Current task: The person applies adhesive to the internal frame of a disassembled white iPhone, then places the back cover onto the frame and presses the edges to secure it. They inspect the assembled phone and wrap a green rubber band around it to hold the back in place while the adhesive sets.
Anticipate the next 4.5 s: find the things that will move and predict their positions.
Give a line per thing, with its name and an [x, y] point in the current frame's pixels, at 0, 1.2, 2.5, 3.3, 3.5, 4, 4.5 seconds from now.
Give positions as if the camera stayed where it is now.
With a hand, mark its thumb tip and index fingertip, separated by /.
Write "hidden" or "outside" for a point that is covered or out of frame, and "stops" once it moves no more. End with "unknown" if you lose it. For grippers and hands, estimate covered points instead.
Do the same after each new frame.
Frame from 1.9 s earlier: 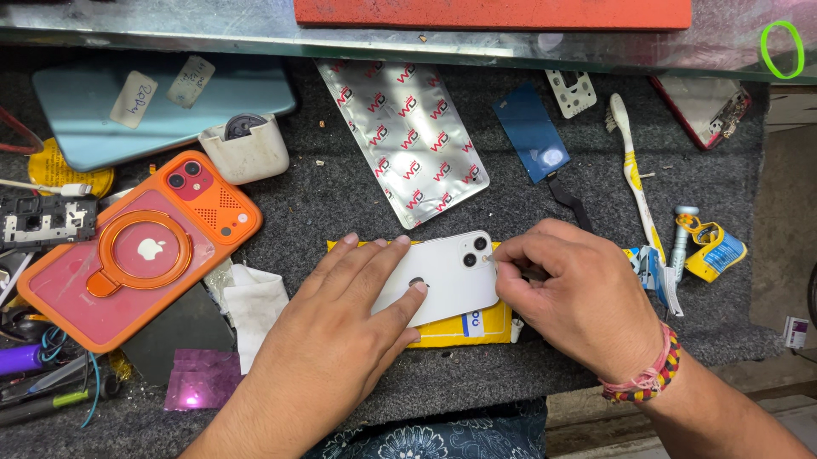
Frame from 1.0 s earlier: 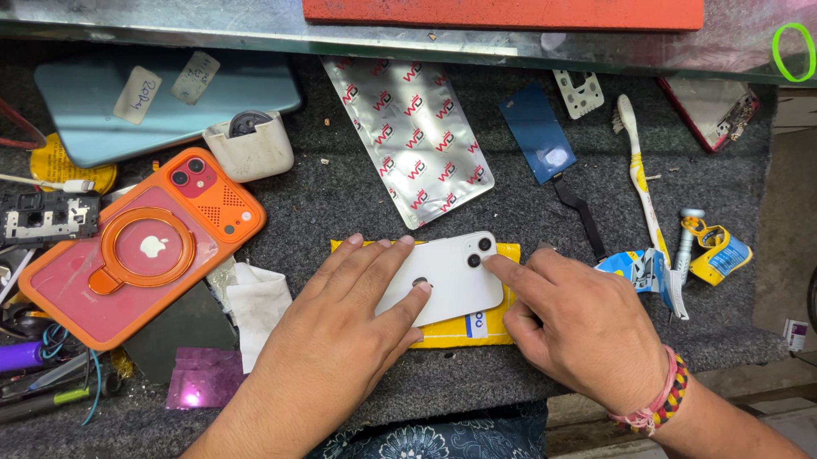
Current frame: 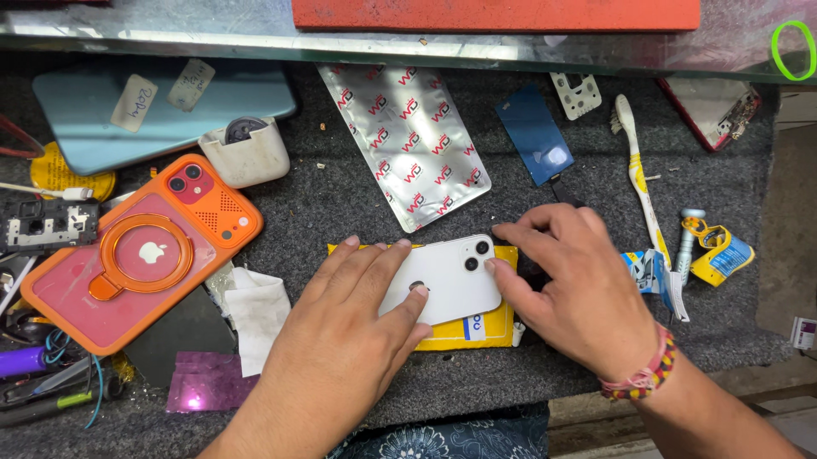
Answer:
white iPhone: [420, 287] [440, 302] [441, 331] [434, 355] [432, 355] [431, 344] [451, 362]
left hand: [424, 338]/[417, 291] [448, 307]/[434, 285] [452, 336]/[446, 303] [457, 336]/[457, 313] [453, 335]/[455, 314] [436, 308]/[446, 287] [444, 368]/[451, 334]
right hand: [499, 269]/[503, 231] [492, 300]/[481, 263] [506, 317]/[489, 284] [508, 324]/[496, 285] [505, 320]/[492, 283] [486, 337]/[474, 291] [504, 339]/[482, 306]

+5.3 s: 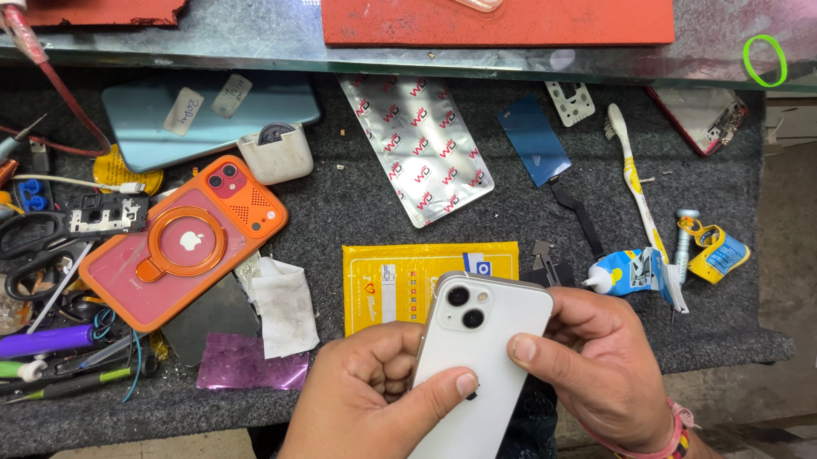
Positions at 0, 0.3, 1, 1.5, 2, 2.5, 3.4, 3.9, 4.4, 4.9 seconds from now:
white iPhone: [471, 377] [473, 384] [466, 371] [474, 352] [451, 343] [436, 333] [428, 331] [433, 333] [447, 339] [473, 364]
left hand: [464, 383]/[469, 348] [466, 388]/[466, 360] [458, 373]/[457, 348] [460, 386]/[458, 336] [444, 373]/[440, 328] [431, 366]/[423, 327] [426, 363]/[417, 326] [431, 364]/[419, 326] [445, 374]/[433, 331] [462, 396]/[455, 348]
right hand: [523, 344]/[498, 321] [522, 346]/[496, 322] [501, 366]/[481, 326] [505, 338]/[486, 313] [528, 326]/[490, 315] [494, 417]/[472, 350] [512, 402]/[507, 338] [533, 361]/[512, 337] [511, 366]/[510, 339] [563, 290]/[534, 301]

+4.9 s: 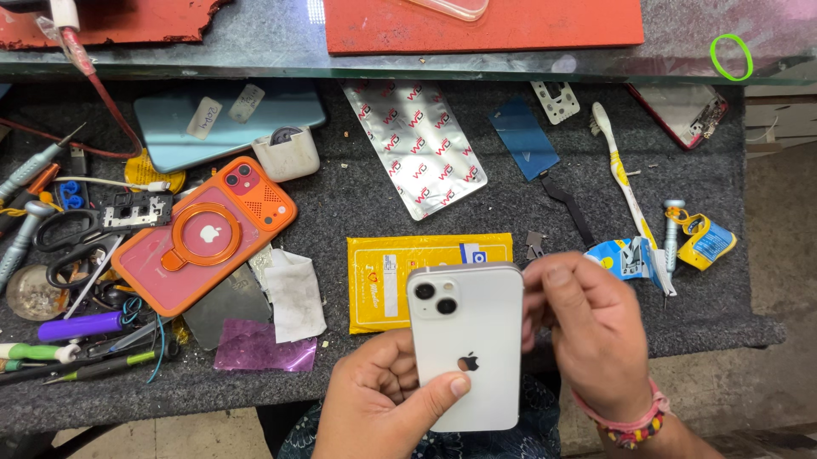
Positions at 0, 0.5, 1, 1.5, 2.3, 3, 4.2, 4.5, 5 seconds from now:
white iPhone: [467, 351] [419, 311] [403, 303] [441, 323] [453, 344] [452, 356] [456, 309] [470, 300] [479, 294]
left hand: [457, 379]/[451, 337] [417, 335]/[411, 300] [406, 322]/[394, 282] [449, 356]/[425, 303] [430, 363]/[421, 319] [421, 378]/[417, 343] [443, 331]/[438, 296] [448, 339]/[431, 283] [434, 320]/[437, 293]
right hand: [549, 279]/[525, 292] [508, 386]/[494, 351] [512, 341]/[500, 307] [486, 346]/[478, 319] [493, 359]/[480, 331] [493, 366]/[485, 337] [478, 311]/[478, 280] [493, 306]/[490, 280] [503, 304]/[498, 277]

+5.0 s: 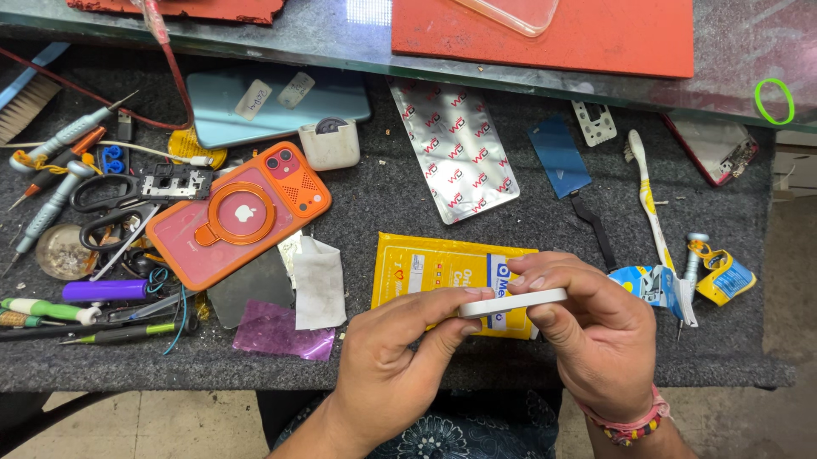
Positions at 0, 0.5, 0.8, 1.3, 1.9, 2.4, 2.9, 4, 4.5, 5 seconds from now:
white iPhone: [513, 302] [514, 302] [509, 307] [498, 340] [486, 354] [479, 372] [480, 377] [468, 389] [467, 401] [462, 406]
left hand: [468, 323]/[474, 298] [511, 321]/[519, 289] [482, 320]/[474, 279] [451, 345]/[453, 327] [443, 350]/[443, 328] [456, 381]/[452, 356] [455, 392]/[451, 357] [475, 387]/[470, 376] [478, 400]/[472, 388] [476, 403]/[467, 394]
right hand: [535, 314]/[531, 288] [551, 322]/[555, 287] [595, 299]/[592, 268] [595, 326]/[589, 293] [585, 341]/[576, 310] [560, 355]/[549, 334] [563, 357]/[551, 340] [496, 384]/[488, 369] [528, 382]/[513, 368] [555, 337]/[537, 344]

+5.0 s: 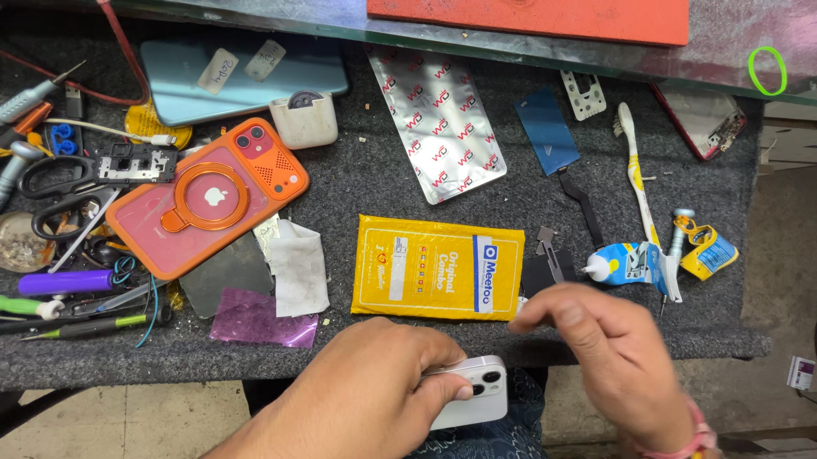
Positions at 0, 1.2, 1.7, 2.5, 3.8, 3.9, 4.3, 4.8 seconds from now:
white iPhone: [449, 395] [453, 417] [448, 422] [448, 406] [419, 346] [420, 342] [420, 332] [377, 325]
left hand: [464, 392]/[454, 382] [468, 404]/[450, 399] [474, 408]/[469, 393] [478, 385]/[472, 374] [439, 336]/[430, 319] [440, 336]/[430, 317] [432, 325]/[423, 308] [402, 301]/[396, 283]
right hand: [545, 320]/[526, 327] [474, 384]/[496, 375] [528, 333]/[525, 323] [545, 322]/[531, 349] [497, 314]/[486, 296] [496, 309]/[487, 294] [502, 294]/[489, 277] [499, 300]/[500, 295]

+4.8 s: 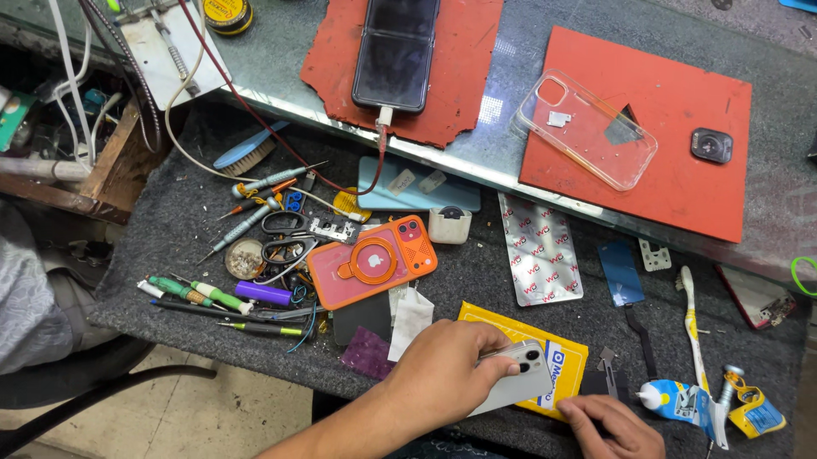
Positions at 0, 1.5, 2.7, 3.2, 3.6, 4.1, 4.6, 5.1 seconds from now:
white iPhone: [489, 381] [526, 391] [550, 403] [551, 405] [543, 413] [539, 409] [512, 374] [501, 375]
left hand: [515, 367]/[505, 355] [541, 396]/[533, 384] [494, 402]/[489, 393] [464, 366]/[482, 372] [499, 404]/[499, 371] [499, 391]/[494, 362] [510, 371]/[505, 338] [510, 368]/[505, 334]
right hand: [566, 403]/[567, 399] [538, 394]/[544, 368] [591, 417]/[596, 387] [594, 425]/[605, 399] [583, 438]/[599, 413] [582, 429]/[585, 402] [547, 408]/[554, 392] [548, 413]/[549, 384]

